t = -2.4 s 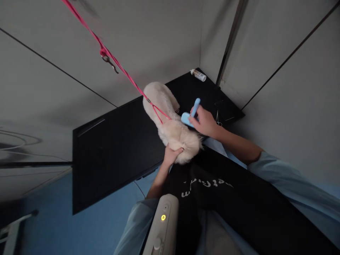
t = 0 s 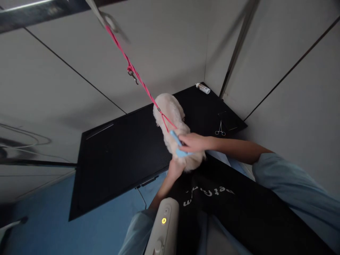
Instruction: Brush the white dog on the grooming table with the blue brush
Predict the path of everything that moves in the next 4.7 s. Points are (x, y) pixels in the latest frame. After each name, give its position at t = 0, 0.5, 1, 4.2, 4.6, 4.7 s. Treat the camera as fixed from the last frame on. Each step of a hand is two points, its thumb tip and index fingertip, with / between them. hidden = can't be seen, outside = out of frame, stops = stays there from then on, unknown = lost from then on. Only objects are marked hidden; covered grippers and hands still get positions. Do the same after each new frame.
light blue slicker brush: (179, 146) (177, 127) (182, 117) (183, 115) (180, 126) (181, 126)
right hand: (179, 138)/(180, 135) (177, 134)/(177, 131) (179, 129)/(180, 128) (178, 123)/(178, 121) (177, 131)/(177, 128) (179, 130)/(178, 127)

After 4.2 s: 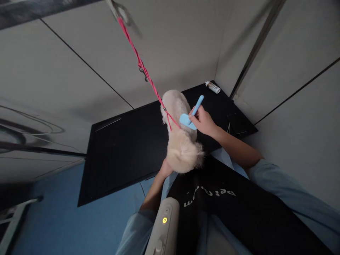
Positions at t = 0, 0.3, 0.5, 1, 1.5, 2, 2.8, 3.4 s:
light blue slicker brush: (191, 116) (187, 127) (188, 127) (196, 121) (190, 140) (190, 138) (189, 137) (190, 127)
right hand: (185, 124)/(185, 122) (184, 132)/(184, 129) (186, 131)/(185, 128) (193, 127)/(193, 124) (190, 139)/(190, 135) unknown

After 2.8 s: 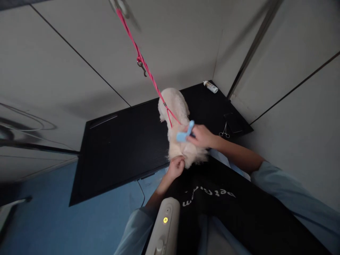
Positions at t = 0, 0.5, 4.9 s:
light blue slicker brush: (186, 134) (188, 124) (186, 132)
left hand: (182, 160)/(186, 161) (181, 159)/(180, 165) (177, 158)/(172, 148)

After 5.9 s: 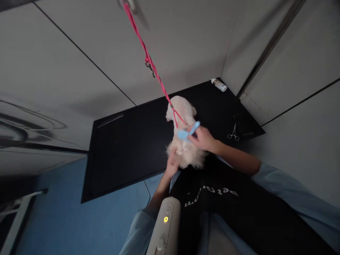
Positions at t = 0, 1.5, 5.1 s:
small white dog: hidden (183, 131) (181, 118)
right hand: (186, 136)/(187, 132) (188, 131)/(189, 129) (180, 128)/(185, 132)

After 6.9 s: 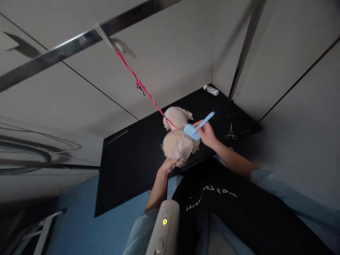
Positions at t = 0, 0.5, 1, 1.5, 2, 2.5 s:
light blue slicker brush: (196, 128) (194, 124) (182, 148) (185, 140) (191, 128) (189, 132)
right hand: (190, 130)/(191, 128) (189, 129)/(189, 127) (182, 141)/(182, 137) (181, 140)/(181, 135) (185, 136)/(185, 133) (185, 138)/(185, 136)

